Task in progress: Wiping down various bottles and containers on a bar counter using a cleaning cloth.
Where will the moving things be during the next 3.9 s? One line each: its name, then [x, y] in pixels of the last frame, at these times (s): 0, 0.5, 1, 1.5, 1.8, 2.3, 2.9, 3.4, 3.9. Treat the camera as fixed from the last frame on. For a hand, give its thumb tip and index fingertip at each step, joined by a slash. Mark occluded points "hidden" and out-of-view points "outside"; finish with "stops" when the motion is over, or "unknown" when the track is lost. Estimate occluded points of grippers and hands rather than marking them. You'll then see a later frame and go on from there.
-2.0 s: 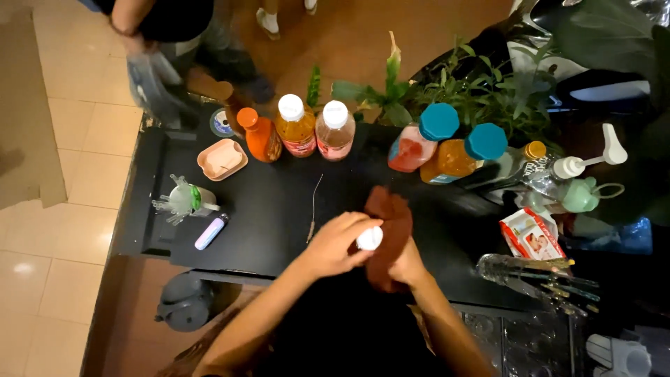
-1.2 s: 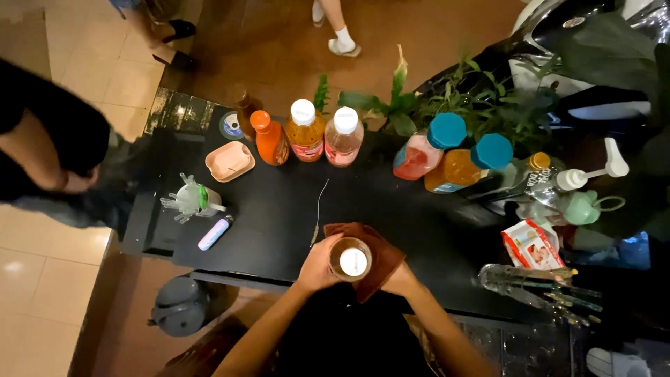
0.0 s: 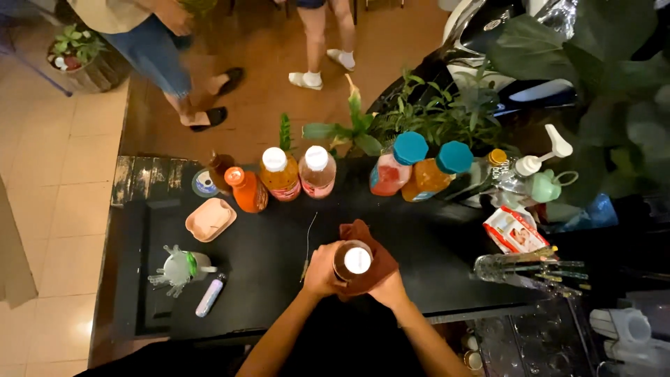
brown cleaning cloth: [375, 260] [367, 265] [372, 278] [374, 269] [371, 266] [383, 258] [364, 235] [379, 254] [370, 251]
right hand: [348, 275]/[359, 240] [338, 286]/[342, 251] [341, 289]/[347, 247] [333, 285]/[351, 241] [355, 270]/[362, 247] [380, 270]/[382, 252] [343, 277]/[360, 240] [347, 279]/[355, 249] [343, 287]/[368, 243]

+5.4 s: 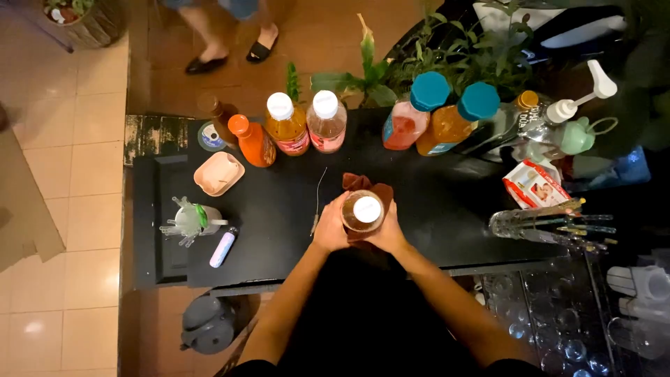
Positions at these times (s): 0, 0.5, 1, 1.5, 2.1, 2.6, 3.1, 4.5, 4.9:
white-capped syrup bottle with orange label: [362, 212] [357, 217] [364, 209] [363, 207] [366, 209] [368, 209] [361, 197] [349, 126] [349, 126]
brown cleaning cloth: [375, 196] [362, 204] [379, 192] [376, 184] [381, 195] [375, 184] [373, 189] [430, 225] [413, 199]
teal-lidded bottle of red syrup: [412, 115] [412, 115] [412, 115] [412, 115] [412, 115] [412, 115] [412, 115] [413, 124] [394, 210]
left hand: [368, 231]/[349, 190] [369, 229]/[359, 192] [366, 229]/[348, 190] [368, 228]/[350, 190] [355, 231]/[346, 188] [368, 219]/[381, 192] [376, 208]/[371, 179] [422, 137]/[423, 93] [404, 222]/[399, 179]
right hand: [349, 232]/[363, 196] [354, 210]/[360, 195] [347, 231]/[366, 179] [349, 224]/[372, 185] [352, 237]/[374, 194] [348, 219]/[364, 185] [354, 219]/[368, 187] [424, 261]/[422, 242] [376, 230]/[408, 174]

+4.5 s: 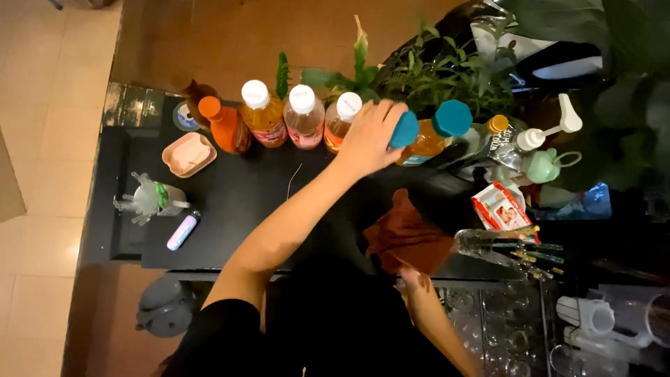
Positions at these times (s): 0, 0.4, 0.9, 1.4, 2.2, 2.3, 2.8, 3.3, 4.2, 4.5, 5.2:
brown cleaning cloth: [407, 239] [384, 210] [323, 199] [318, 208] [319, 192] [327, 193] [329, 200] [320, 199] [325, 198] [332, 212] [338, 204]
teal-lidded bottle of red syrup: [394, 136] [360, 219] [301, 239] [317, 230] [309, 217] [317, 218] [310, 220] [303, 219] [316, 224] [322, 235] [323, 228]
left hand: [403, 150]/[407, 107] [372, 231]/[372, 188] [323, 255]/[312, 209] [310, 251]/[297, 208] [318, 233]/[315, 201] [315, 224]/[316, 200] [303, 237]/[294, 199] [303, 234]/[294, 202] [319, 234]/[313, 210] [327, 249]/[321, 221] [323, 235]/[316, 210]
right hand: [397, 274]/[396, 254] [345, 236]/[382, 185] [317, 245]/[321, 217] [303, 243]/[328, 206] [292, 231]/[321, 197] [300, 233]/[322, 204] [301, 241]/[317, 203] [293, 244]/[315, 198] [302, 240]/[327, 206] [313, 253]/[338, 216] [310, 247]/[335, 213]

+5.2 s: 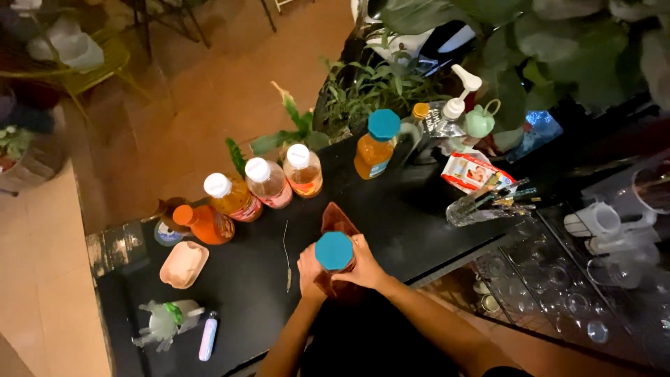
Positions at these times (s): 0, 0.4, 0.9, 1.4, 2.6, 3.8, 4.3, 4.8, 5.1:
brown cleaning cloth: [338, 228] [357, 265] [370, 249] [358, 284] [340, 259] [348, 232] [369, 257] [344, 253] [370, 258]
teal-lidded bottle of red syrup: [334, 254] [344, 251] [337, 239] [337, 239] [346, 241] [340, 242] [351, 243] [348, 240] [354, 241]
left hand: [338, 262]/[321, 243] [354, 262]/[331, 242] [349, 295]/[322, 266] [331, 304]/[328, 291] [324, 245]/[323, 230] [356, 260]/[329, 230] [355, 263]/[332, 232] [353, 263]/[330, 232] [349, 261]/[329, 232]
right hand: [332, 278]/[339, 237] [361, 267]/[356, 252] [364, 276]/[374, 270] [393, 286]/[391, 277] [364, 237]/[358, 227] [339, 222]/[328, 207] [343, 261]/[355, 225] [331, 255]/[344, 213] [353, 261]/[366, 232]

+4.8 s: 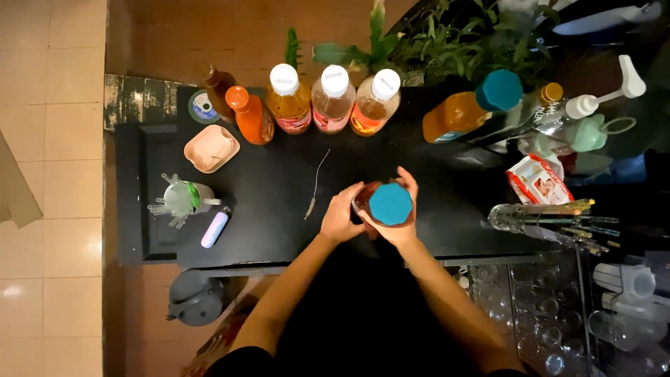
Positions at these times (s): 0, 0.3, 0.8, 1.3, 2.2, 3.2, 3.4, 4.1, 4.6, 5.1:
brown cleaning cloth: [375, 218] [389, 226] [374, 218] [371, 205] [378, 194] [388, 164] [385, 192] [375, 171] [373, 172] [379, 179]
teal-lidded bottle of red syrup: [382, 204] [382, 205] [376, 206] [381, 210] [385, 202] [372, 192] [371, 194] [380, 195] [375, 196] [384, 201]
left hand: [372, 225]/[362, 185] [368, 222]/[361, 185] [369, 225]/[359, 188] [361, 230]/[359, 188] [371, 211]/[365, 177] [371, 209]/[360, 175] [371, 209]/[361, 175] [376, 213]/[359, 170] [372, 214]/[358, 176] [369, 206]/[359, 177]
right hand: [360, 213]/[392, 177] [371, 222]/[396, 199] [359, 220]/[375, 191] [366, 227]/[366, 201] [363, 212]/[397, 182] [379, 253]/[368, 191] [375, 206]/[386, 159] [369, 219]/[381, 189] [365, 214]/[380, 182] [360, 218]/[375, 192]

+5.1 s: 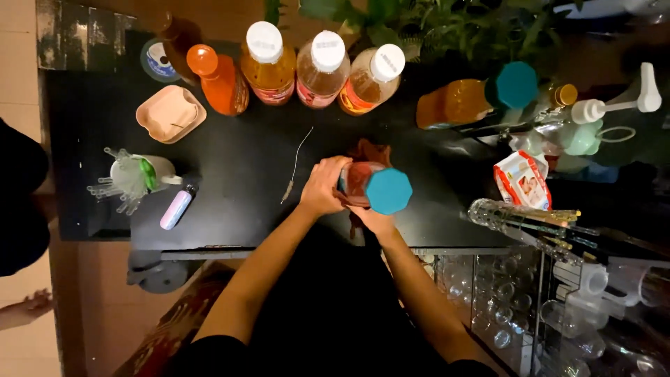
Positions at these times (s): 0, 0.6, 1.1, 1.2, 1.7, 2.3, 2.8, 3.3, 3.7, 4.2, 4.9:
brown cleaning cloth: [370, 160] [370, 153] [371, 131] [373, 131] [359, 139] [362, 135] [357, 136] [352, 142] [355, 153] [356, 162] [360, 195]
teal-lidded bottle of red syrup: [374, 187] [373, 181] [370, 166] [369, 163] [369, 169] [370, 168] [366, 169] [366, 166] [364, 183] [349, 191] [352, 198]
left hand: [356, 191]/[348, 158] [355, 183]/[346, 147] [351, 165]/[333, 127] [356, 172]/[333, 129] [349, 165]/[332, 135] [350, 165]/[333, 132] [351, 173]/[332, 135] [351, 170]/[333, 134] [343, 180]/[334, 152] [349, 195]/[335, 164] [365, 206]/[361, 177]
right hand: [345, 202]/[364, 175] [345, 186]/[388, 159] [346, 193]/[383, 155] [346, 192]/[383, 153] [344, 186]/[379, 145] [336, 186]/[353, 153] [342, 182]/[357, 154] [347, 185]/[360, 162] [344, 178]/[379, 149] [340, 194]/[366, 163] [366, 194]/[364, 178]

